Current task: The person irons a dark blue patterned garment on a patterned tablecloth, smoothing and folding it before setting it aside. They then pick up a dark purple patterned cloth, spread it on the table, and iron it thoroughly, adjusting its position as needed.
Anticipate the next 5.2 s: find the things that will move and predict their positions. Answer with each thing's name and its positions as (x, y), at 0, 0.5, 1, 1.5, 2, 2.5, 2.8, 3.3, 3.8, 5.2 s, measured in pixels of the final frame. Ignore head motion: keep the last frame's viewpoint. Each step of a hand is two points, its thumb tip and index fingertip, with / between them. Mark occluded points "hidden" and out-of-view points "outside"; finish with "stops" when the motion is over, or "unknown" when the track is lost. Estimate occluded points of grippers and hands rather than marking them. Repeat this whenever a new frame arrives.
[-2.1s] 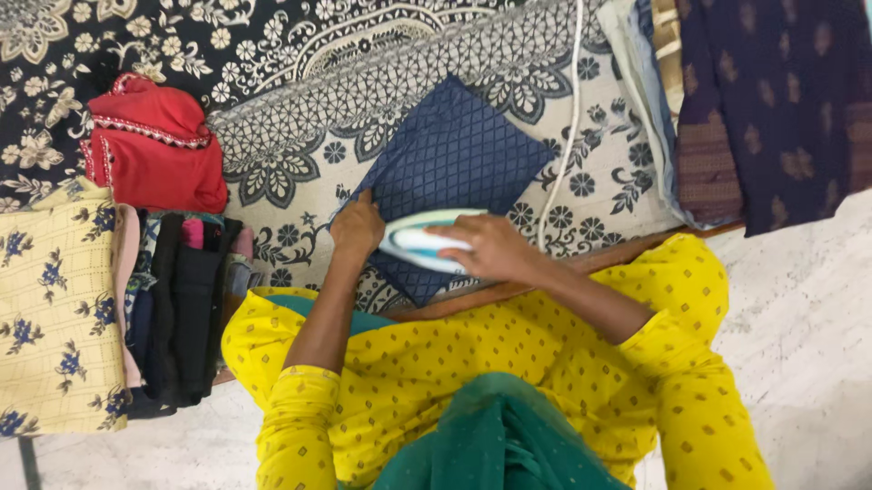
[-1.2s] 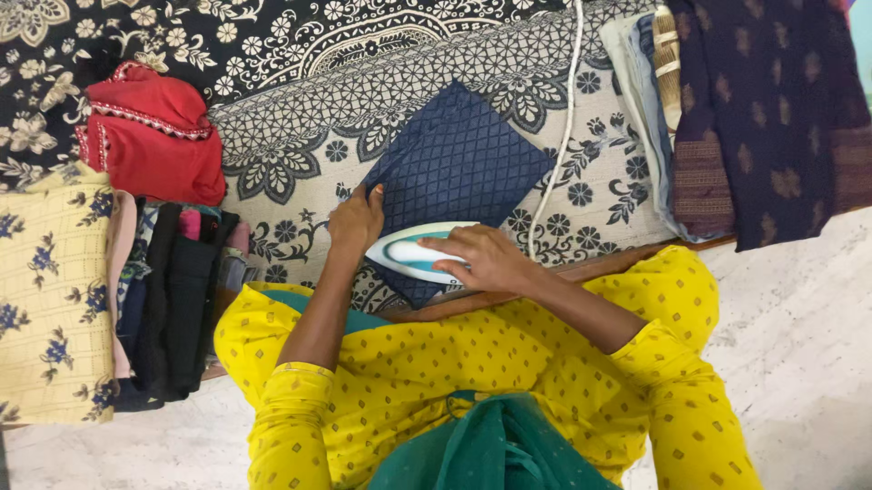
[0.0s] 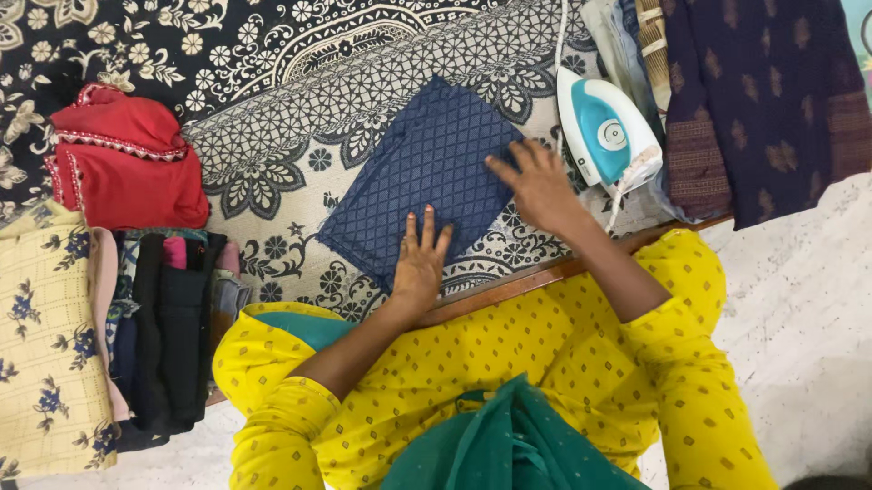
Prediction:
white and teal iron: (604, 131) (604, 131) (604, 131) (598, 117) (441, 206) (516, 130) (557, 120) (603, 127) (594, 125) (596, 125)
dark blue diamond-patterned garment: (422, 182) (442, 167) (454, 203) (443, 171) (443, 161) (438, 178) (442, 172) (446, 165) (439, 170) outside
left hand: (432, 256)/(447, 220) (359, 246)/(371, 228) (330, 185)/(328, 161) (363, 176)/(357, 154) (400, 238)/(367, 162) (398, 236)/(365, 163) (373, 188)/(326, 168) (392, 186)/(377, 187) (390, 193)/(403, 186) outside
right hand: (519, 199)/(492, 159) (536, 167)/(513, 149) (557, 116)/(566, 92) (611, 117)/(632, 76) (472, 214)/(454, 185) (535, 122)/(540, 86) (572, 106)/(582, 69) (613, 121)/(624, 74) (601, 118)/(613, 70) (586, 108)/(594, 69)

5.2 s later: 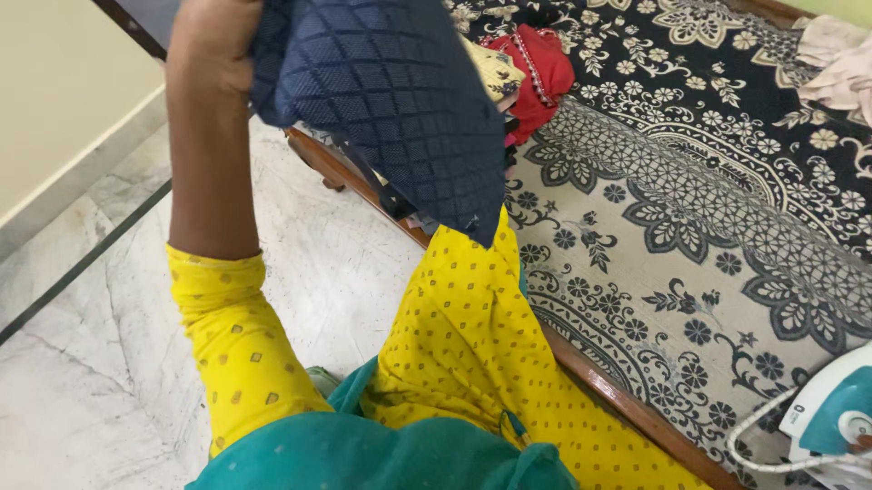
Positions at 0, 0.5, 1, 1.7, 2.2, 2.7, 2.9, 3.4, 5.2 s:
white and teal iron: (834, 412) (842, 406) (851, 410) (856, 414) outside stops
dark blue diamond-patterned garment: (388, 95) (421, 104) (441, 109) stops
dark purple patterned cloth: outside outside outside outside outside outside outside outside (827, 183)
right hand: (838, 394)/outside (863, 408)/outside outside outside outside outside outside outside (795, 327)/(817, 314)

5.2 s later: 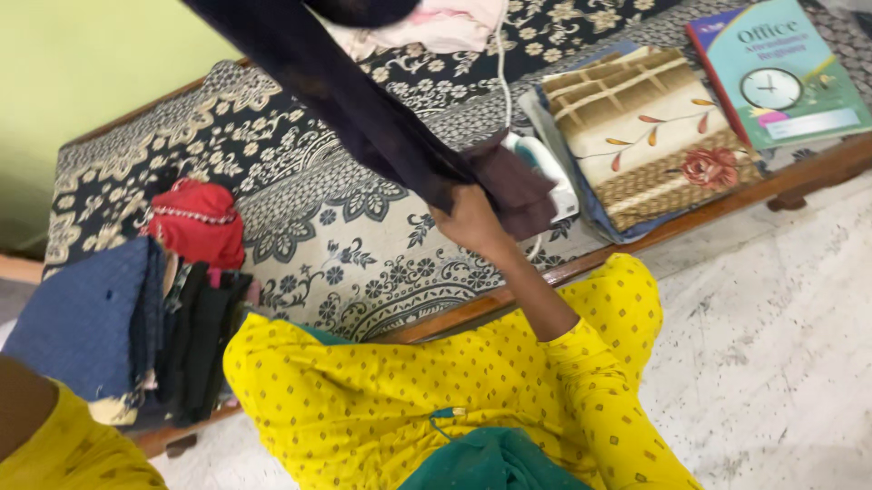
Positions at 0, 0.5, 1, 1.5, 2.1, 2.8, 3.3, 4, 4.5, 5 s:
white and teal iron: (548, 177) (548, 177) (548, 177) (548, 177) (529, 178) (385, 210) (354, 213) (392, 199) (445, 124) (471, 95)
dark purple patterned cloth: (368, 116) (205, 227) (244, 74) (401, 166) (401, 166) (395, 162) (420, 152) (410, 156) (408, 163) (406, 164)
right hand: (425, 204)/(427, 185) (445, 224)/(448, 216) outside (535, 142)/(541, 129) (531, 164)/(545, 146) (408, 211)/(404, 192) (370, 207)/(366, 185) (395, 187)/(387, 170) (452, 111)/(455, 90) (476, 78)/(482, 62)

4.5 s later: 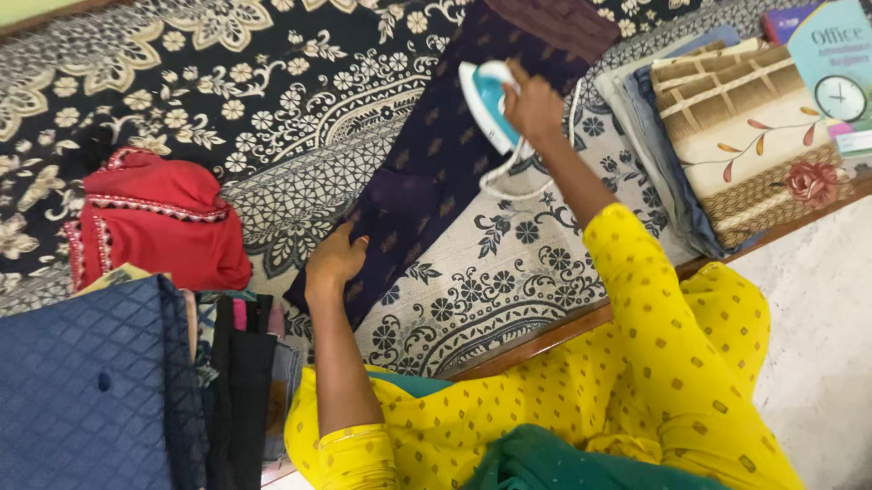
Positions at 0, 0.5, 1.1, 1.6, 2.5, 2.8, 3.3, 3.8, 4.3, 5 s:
white and teal iron: (493, 105) (522, 68) (465, 166) (421, 240) (364, 252) (334, 286) (454, 156) (515, 150) (523, 173) (613, 209)
dark purple patterned cloth: (439, 150) (438, 152) (441, 145) (432, 157) (405, 187) (415, 185) (406, 197) (418, 165) (429, 150) (462, 137)
left hand: (363, 237)/(347, 221) (365, 235)/(349, 218) (374, 238)/(355, 220) (374, 220)/(341, 221) (208, 292)/(212, 277) (224, 284)/(225, 275) (239, 267)/(244, 261) (343, 185)/(328, 177) (325, 243)/(274, 235) (301, 266)/(289, 258)
right hand: (504, 87)/(509, 59) (531, 46)/(540, 24) (467, 139)/(463, 133) (398, 232)/(395, 218) (366, 241)/(366, 228) (338, 278)/(336, 257) (462, 134)/(470, 123) (527, 124)/(536, 117) (537, 152)/(543, 139) (635, 187)/(635, 177)

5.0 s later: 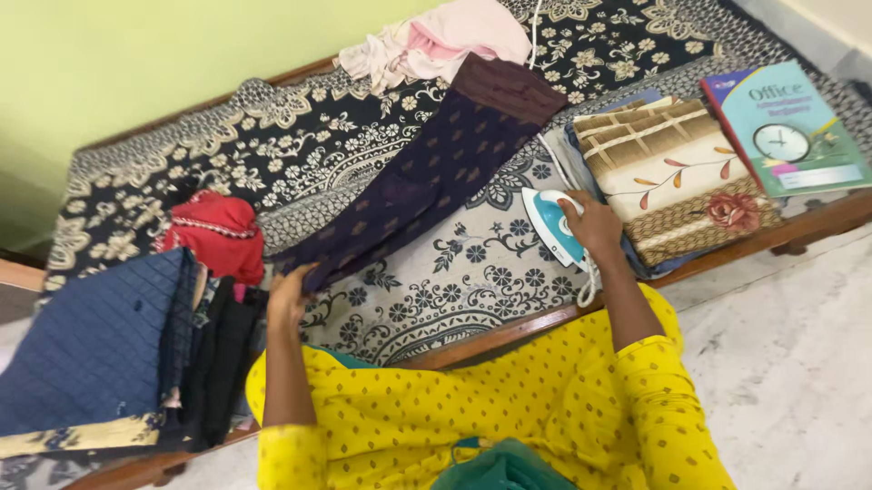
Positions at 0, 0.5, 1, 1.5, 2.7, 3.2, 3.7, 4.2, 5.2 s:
dark purple patterned cloth: (429, 174) (410, 225) (445, 193) (431, 197) (435, 194) (402, 251) (438, 221) (430, 222) (439, 241)
left hand: (311, 266)/(306, 263) (269, 315)/(253, 299) (396, 188)/(371, 182) (356, 259)/(346, 271) (375, 260)/(374, 257) (315, 289)/(301, 274) (432, 188)/(406, 176) (411, 242)/(385, 221) (459, 283)/(461, 265)

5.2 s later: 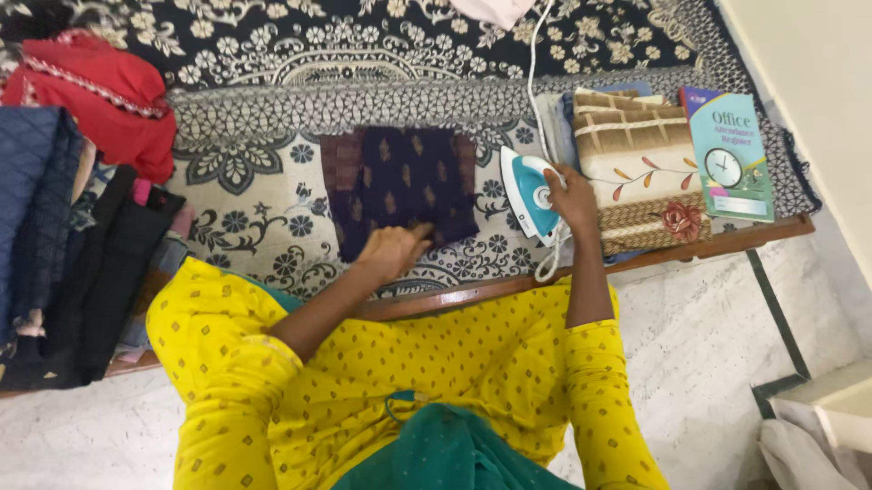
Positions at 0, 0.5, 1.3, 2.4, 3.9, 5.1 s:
white and teal iron: (530, 193) (455, 219) (442, 159) (473, 169) (375, 231) (440, 242)
left hand: (417, 244)/(421, 223) (426, 286)/(416, 239) (425, 277)/(421, 246) (426, 276)/(415, 254) (339, 165)/(346, 168) (378, 195)/(381, 193)
right hand: (546, 170)/(550, 167) (480, 207)/(479, 190) (458, 137)/(466, 123) (489, 142)/(497, 134) (369, 213)/(380, 195) (445, 224)/(461, 210)

